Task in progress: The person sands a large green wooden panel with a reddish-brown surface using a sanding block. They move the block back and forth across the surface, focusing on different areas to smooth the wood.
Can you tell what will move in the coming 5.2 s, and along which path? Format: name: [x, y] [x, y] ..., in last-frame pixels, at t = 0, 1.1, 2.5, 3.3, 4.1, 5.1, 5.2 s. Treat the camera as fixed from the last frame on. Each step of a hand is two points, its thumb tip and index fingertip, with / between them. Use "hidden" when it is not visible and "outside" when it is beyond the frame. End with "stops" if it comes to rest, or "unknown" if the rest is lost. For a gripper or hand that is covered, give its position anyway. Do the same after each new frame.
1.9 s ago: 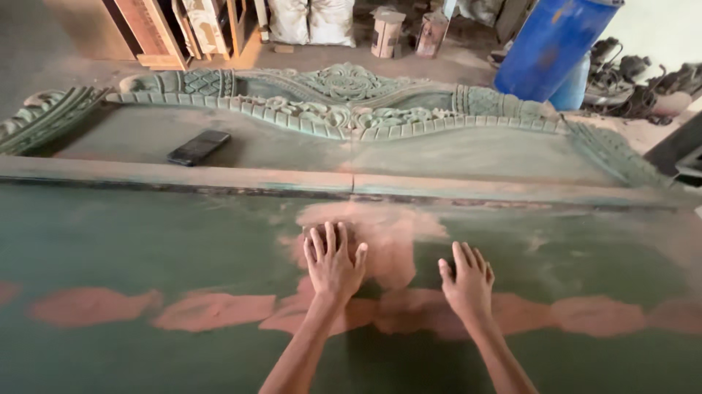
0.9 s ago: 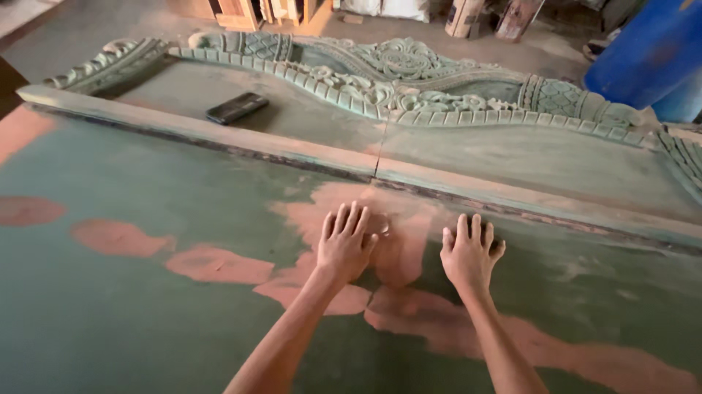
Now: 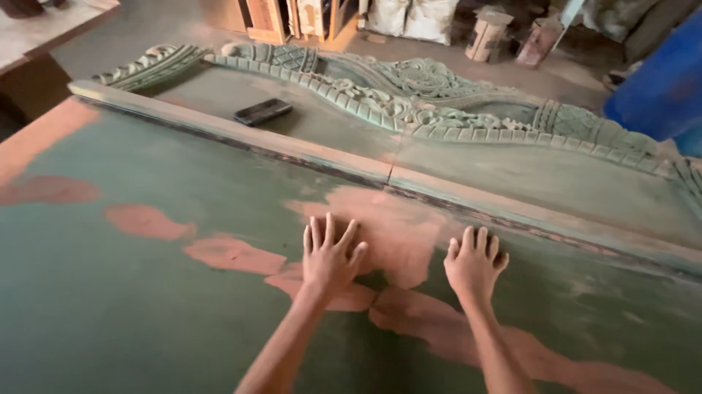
reddish-brown sandpaper pad: [335, 233] [310, 241] [347, 280] outside hidden [330, 217] [331, 242]
dark folded sandpaper pad: [475, 250] [475, 246] [475, 245] [469, 244] [461, 239] [455, 255] [461, 262]
left hand: [367, 249]/[358, 221] [369, 279]/[358, 258] [372, 301]/[357, 263] outside/[284, 376] [295, 367]/[287, 321] [355, 235]/[344, 207] [349, 260]/[342, 229]
right hand: [455, 242]/[471, 230] [452, 242]/[470, 224] [450, 240]/[468, 223] [446, 244]/[464, 227] [435, 243]/[452, 222] [428, 263]/[445, 238] [430, 268]/[448, 243]

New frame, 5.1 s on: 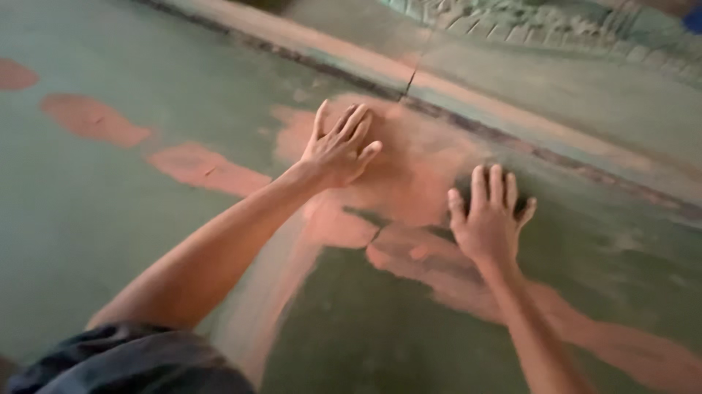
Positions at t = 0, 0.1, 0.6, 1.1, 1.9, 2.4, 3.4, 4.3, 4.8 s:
reddish-brown sandpaper pad: [351, 124] [348, 154] [299, 255] [234, 391] [305, 197] hidden hidden hidden hidden
dark folded sandpaper pad: [489, 193] [494, 201] [492, 190] [492, 196] [348, 234] [433, 237] [463, 166] [414, 132] [370, 175]
left hand: [378, 150]/[370, 115] [366, 178]/[364, 141] [361, 195]/[354, 147] [264, 389]/[261, 340] [305, 215]/[321, 190] [320, 176]/[326, 152] [325, 186]/[329, 154] [331, 185]/[336, 157] [342, 183]/[340, 152]
right hand: [455, 196]/[481, 171] [456, 201]/[482, 177] [457, 197]/[485, 172] [456, 198]/[484, 173] [316, 250]/[332, 214] [396, 236]/[426, 215] [414, 162]/[436, 140] [394, 137]/[408, 114] [376, 166]/[376, 168]

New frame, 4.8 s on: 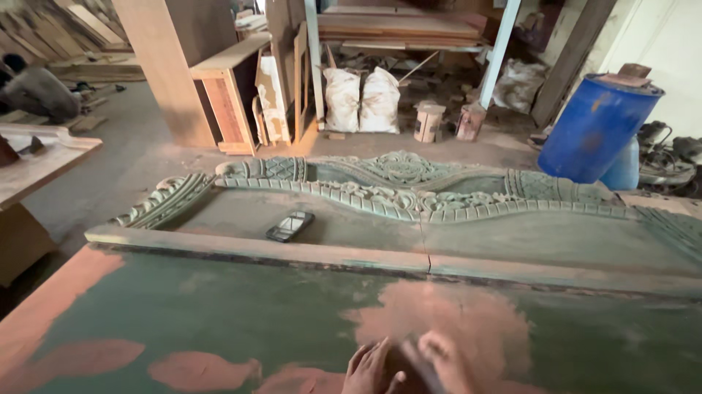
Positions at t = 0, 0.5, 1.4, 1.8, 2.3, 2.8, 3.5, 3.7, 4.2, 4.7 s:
reddish-brown sandpaper pad: hidden [365, 372] [371, 368] [387, 323] [388, 318] [390, 320] [388, 321] stops
dark folded sandpaper pad: [417, 353] [392, 367] [435, 362] [432, 340] [441, 332] [444, 338] [447, 336] [440, 318] [463, 317] [452, 320]
left hand: [400, 372]/[383, 343] [391, 360]/[383, 356] [391, 358]/[385, 361] [405, 333]/[396, 309] stops
right hand: [418, 344]/[418, 345] [402, 359]/[396, 350] [409, 367]/[419, 339] [416, 350]/[423, 320] [424, 341]/[433, 313] [427, 348]/[435, 319] [430, 352]/[438, 322] [423, 315]/[431, 294] [449, 325]/[446, 313] [433, 319]/[442, 298]

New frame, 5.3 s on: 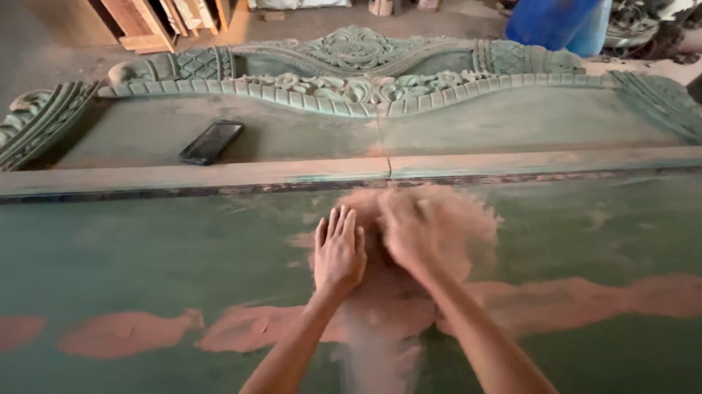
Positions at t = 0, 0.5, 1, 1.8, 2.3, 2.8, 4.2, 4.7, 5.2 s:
dark folded sandpaper pad: [399, 213] [457, 205] [397, 213] [410, 242] [407, 266] [480, 213] [458, 262] [450, 279] [410, 319]
right hand: [387, 224]/[386, 212] [433, 208]/[441, 188] [383, 228]/[386, 194] [390, 265]/[398, 226] [410, 241]/[422, 207] [424, 239]/[434, 208] [446, 281]/[451, 246] [476, 291]/[458, 269] [422, 307]/[412, 291]

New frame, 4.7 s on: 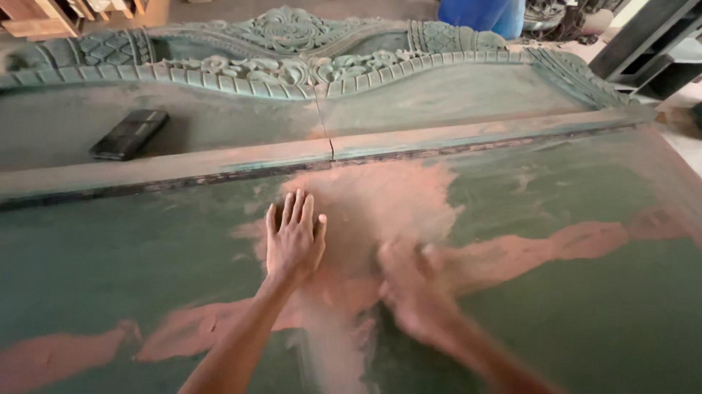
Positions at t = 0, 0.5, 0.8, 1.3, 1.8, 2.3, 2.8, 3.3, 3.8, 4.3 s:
reddish-brown sandpaper pad: [294, 212] [292, 216] [288, 220] hidden hidden hidden hidden hidden [278, 338] [265, 327]
dark folded sandpaper pad: [401, 260] [367, 303] [409, 238] [352, 203] [329, 204] [342, 207] [401, 274] [499, 289] [497, 271] [498, 269]
left hand: [322, 221]/[308, 198] [320, 222]/[306, 199] [313, 217]/[299, 199] [279, 210]/[268, 191] [282, 211]/[267, 193] [282, 211]/[269, 193] [286, 215]/[276, 198] [338, 294]/[322, 263] [303, 349]/[292, 321] [291, 339]/[278, 310]
right hand: [426, 268]/[408, 250] [377, 290]/[367, 276] [376, 235]/[372, 216] [351, 214]/[349, 190] [323, 214]/[327, 190] [345, 210]/[332, 195] [386, 303]/[380, 267] [507, 309]/[495, 280] [485, 288]/[487, 259] [490, 282]/[484, 254]

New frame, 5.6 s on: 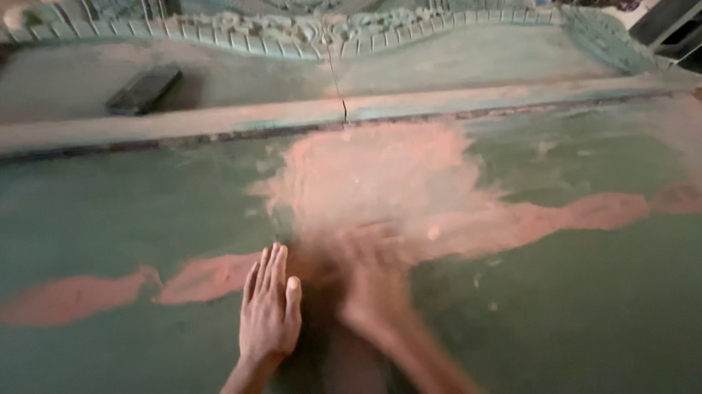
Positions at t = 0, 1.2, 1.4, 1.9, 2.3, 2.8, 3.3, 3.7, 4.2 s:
reddish-brown sandpaper pad: hidden hidden hidden hidden hidden hidden [401, 252] [465, 234] [508, 141]
dark folded sandpaper pad: [367, 245] [522, 245] [354, 274] [315, 262] [416, 240] [401, 272] [538, 261] [629, 213] [627, 193]
left hand: [292, 280]/[279, 248] [296, 284]/[281, 253] [297, 285]/[286, 253] [296, 288]/[286, 250] [301, 287]/[287, 250] [319, 283]/[305, 249] [436, 263]/[413, 232] [489, 246]/[473, 218] [528, 150]/[513, 130]
right hand: [342, 276]/[349, 239] [461, 249]/[469, 225] [358, 303]/[360, 267] [324, 291]/[319, 250] [386, 267]/[393, 238] [382, 300]/[388, 264] [515, 272]/[520, 246] [611, 213]/[617, 198] [616, 197]/[625, 183]

